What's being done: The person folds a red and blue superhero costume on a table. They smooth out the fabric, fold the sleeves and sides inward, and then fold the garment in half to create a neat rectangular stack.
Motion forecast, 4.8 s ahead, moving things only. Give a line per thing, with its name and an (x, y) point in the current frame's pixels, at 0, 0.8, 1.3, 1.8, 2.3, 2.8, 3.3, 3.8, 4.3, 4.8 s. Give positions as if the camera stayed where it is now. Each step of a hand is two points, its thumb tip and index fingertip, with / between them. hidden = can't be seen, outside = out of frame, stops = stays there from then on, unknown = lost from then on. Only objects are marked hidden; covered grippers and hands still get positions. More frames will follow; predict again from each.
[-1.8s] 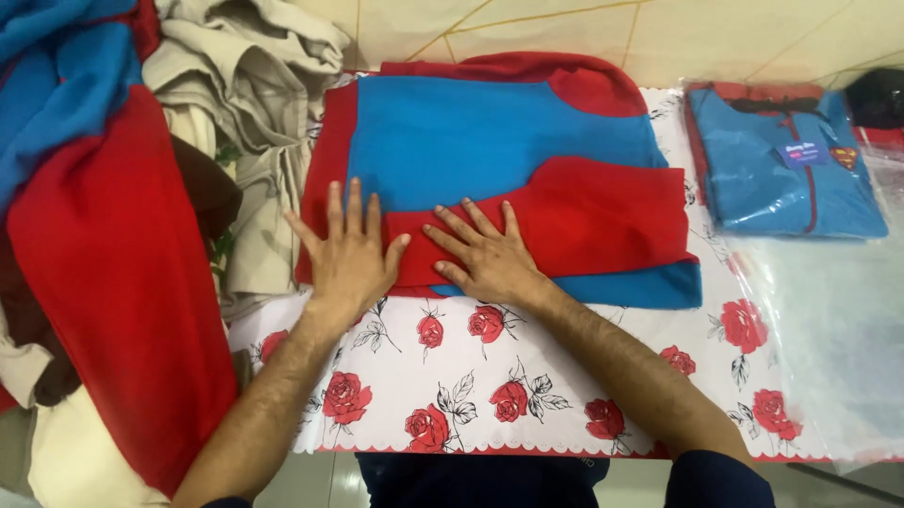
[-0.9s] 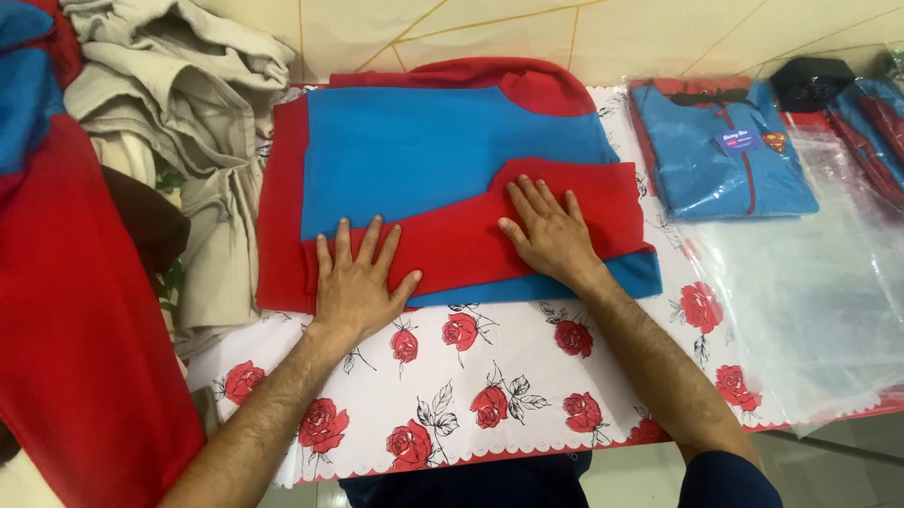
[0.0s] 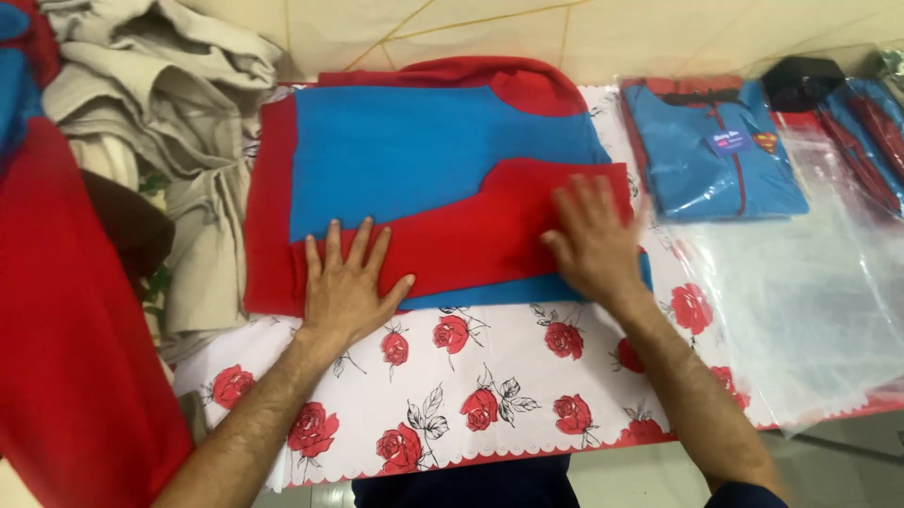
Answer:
red and blue superhero jacket: (444, 189) (444, 189) (444, 189) (444, 189) (444, 189) (446, 194) (466, 235) (466, 258) (463, 249) (455, 252)
left hand: (408, 281)/(385, 232) (401, 272)/(383, 229) (387, 272)/(376, 231) (393, 270)/(376, 230) (396, 273)/(377, 230) (367, 263)/(354, 227) (378, 322)/(362, 276) (451, 261)/(444, 220) (409, 211)/(409, 183) (335, 156)/(336, 142)
right hand: (544, 228)/(555, 188) (448, 253)/(447, 210) (463, 244)/(459, 213) (468, 239)/(465, 204) (538, 230)/(534, 201) (501, 217)/(496, 186) (514, 267)/(508, 230) (501, 238)/(497, 207) (581, 203)/(570, 182) (507, 154)/(497, 125)

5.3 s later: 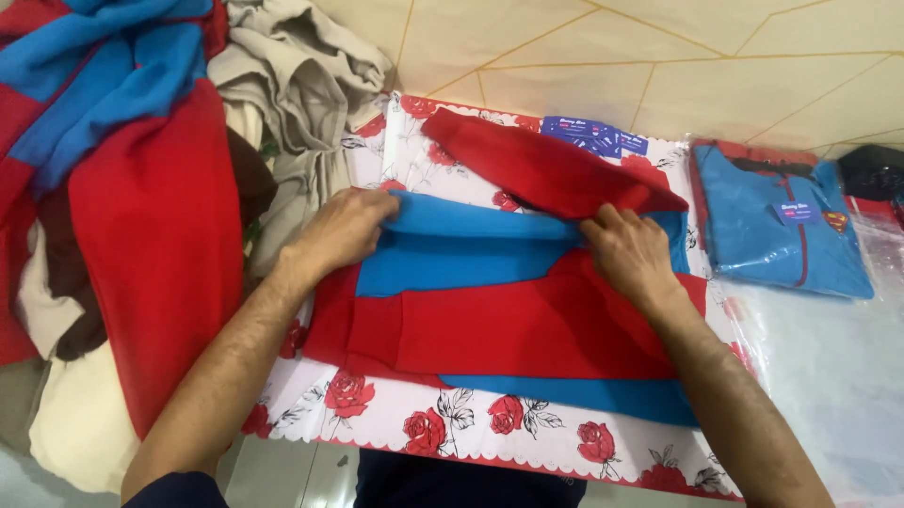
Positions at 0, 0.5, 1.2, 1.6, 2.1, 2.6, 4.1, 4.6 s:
red and blue superhero jacket: (508, 285) (508, 298) (508, 301) (507, 299) (514, 296) (516, 299) (509, 309) (509, 310)
left hand: (373, 224)/(397, 214) (371, 256)/(388, 238) (380, 267)/(381, 259) (383, 277)/(380, 267) (417, 263)/(398, 251) (542, 228)/(580, 171) (403, 210)/(390, 218) (502, 254)/(500, 218)
right hand: (593, 236)/(593, 237) (580, 264)/(582, 267) (579, 273)/(577, 273) (580, 283)/(581, 280) (591, 283)/(587, 261) (638, 224)/(633, 210) (678, 256)/(685, 253) (502, 251)/(510, 212)

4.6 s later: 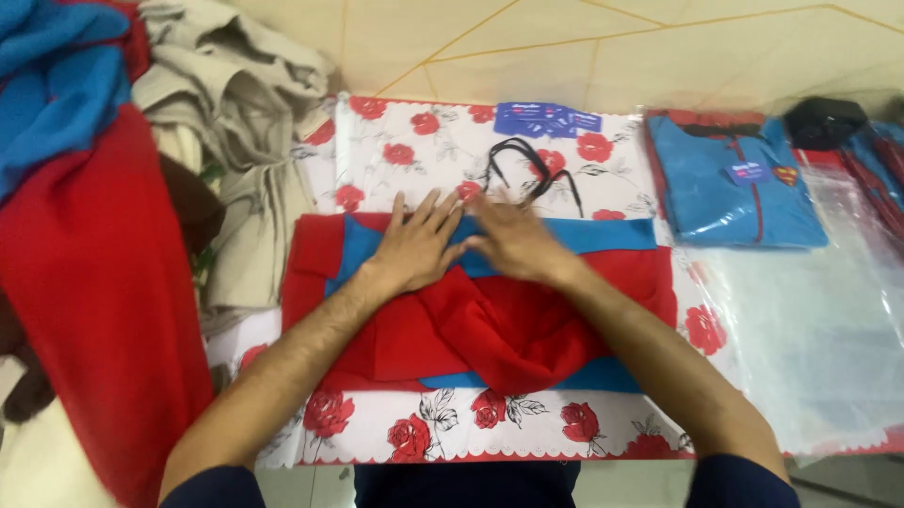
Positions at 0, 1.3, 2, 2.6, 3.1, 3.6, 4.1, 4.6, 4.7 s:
black drawstring cord: (528, 174) (532, 178) (509, 113) (520, 119) stops
left hand: (467, 247)/(461, 211) (454, 254)/(452, 217) (452, 254)/(449, 215) (452, 259)/(454, 223) (456, 256)/(455, 220) (452, 259)/(453, 221) (442, 259)/(441, 216) (396, 249)/(379, 207) (399, 253)/(393, 206)
right hand: (466, 244)/(469, 203) (606, 206)/(603, 185) (529, 114)/(540, 88) (498, 246)/(488, 225) (563, 223)/(571, 186) (582, 237)/(591, 210) (491, 261)/(488, 225) (557, 245)/(544, 221) (588, 239)/(571, 220)

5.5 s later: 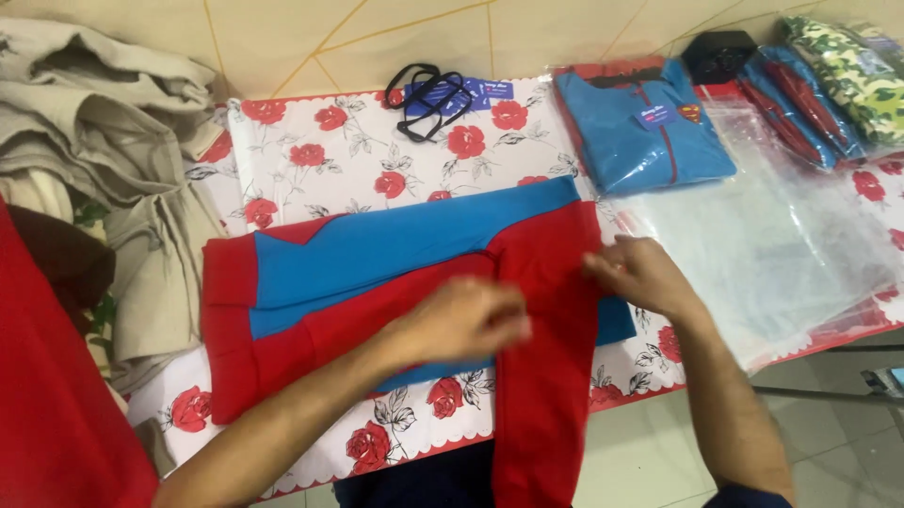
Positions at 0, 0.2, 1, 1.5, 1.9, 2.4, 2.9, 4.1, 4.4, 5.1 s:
left hand: (525, 332)/(517, 324) (531, 259)/(523, 230) (513, 283)/(499, 274) (502, 240)/(508, 231) (507, 244)/(501, 210) (497, 273)/(477, 230) (496, 259)/(485, 218) (504, 250)/(480, 207) (520, 268)/(498, 224) (482, 218)/(490, 210)
right hand: (579, 265)/(605, 291) (531, 240)/(535, 210) (572, 262)/(588, 270) (587, 203)/(586, 195) (533, 214)/(542, 190) (558, 236)/(579, 210) (572, 238)/(579, 216) (533, 240)/(545, 213) (558, 243)/(569, 247) (547, 209)/(541, 199)

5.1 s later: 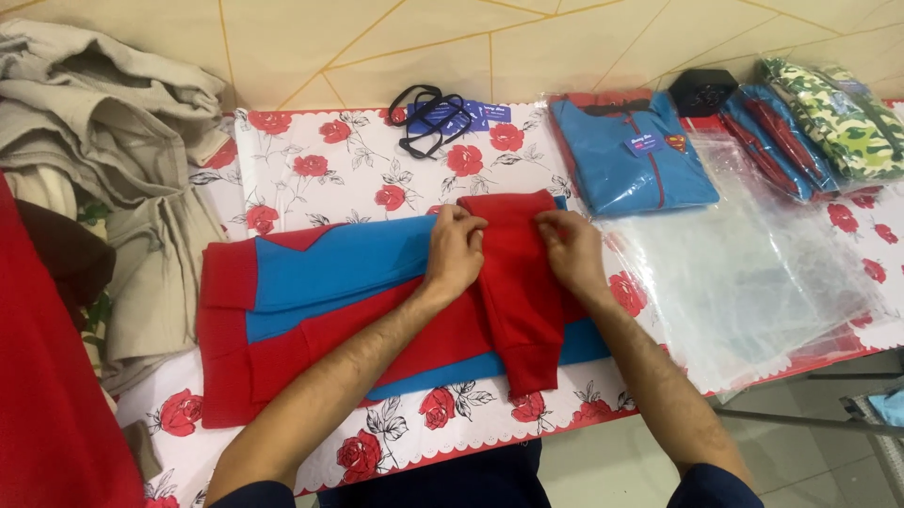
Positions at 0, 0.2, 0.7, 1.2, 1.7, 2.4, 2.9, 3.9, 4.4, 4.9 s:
left hand: (478, 233)/(486, 225) (498, 255)/(488, 224) (485, 275)/(477, 239) (498, 276)/(491, 235) (479, 271)/(496, 259) (502, 304)/(514, 266) (510, 288)/(511, 255) (512, 323)/(508, 312) (516, 317)/(530, 295) (514, 327)/(507, 286)
right hand: (541, 226)/(535, 217) (514, 246)/(523, 216) (550, 265)/(567, 266) (545, 266)/(562, 252) (546, 260)/(541, 249) (543, 291)/(527, 266) (534, 278)/(545, 247) (550, 309)/(566, 295) (555, 301)/(566, 275) (546, 314)/(563, 281)

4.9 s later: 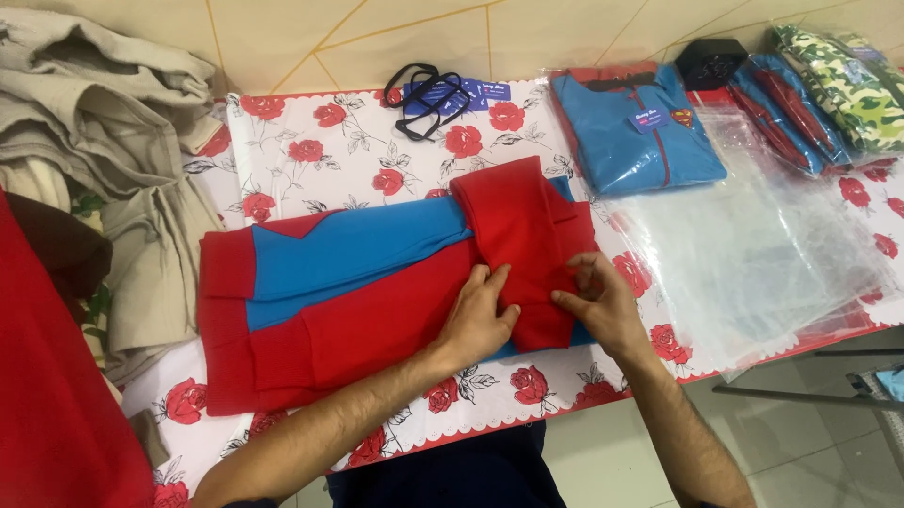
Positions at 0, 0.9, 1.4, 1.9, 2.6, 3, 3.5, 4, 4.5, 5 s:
left hand: (516, 309)/(508, 269) (517, 280)/(504, 238) (573, 355)/(546, 279) (530, 327)/(562, 292) (468, 274)/(480, 248) (325, 230)/(332, 219) (316, 227)/(307, 221) (307, 238)/(297, 217) (301, 229)/(300, 220) (301, 229)/(295, 223)
right hand: (548, 296)/(565, 262) (541, 306)/(550, 262) (550, 280)/(561, 278) (581, 295)/(583, 277) (593, 238)/(565, 231) (562, 221)/(550, 204) (565, 207)/(557, 196) (590, 195)/(586, 175) (564, 209)/(557, 202) (484, 275)/(491, 229)

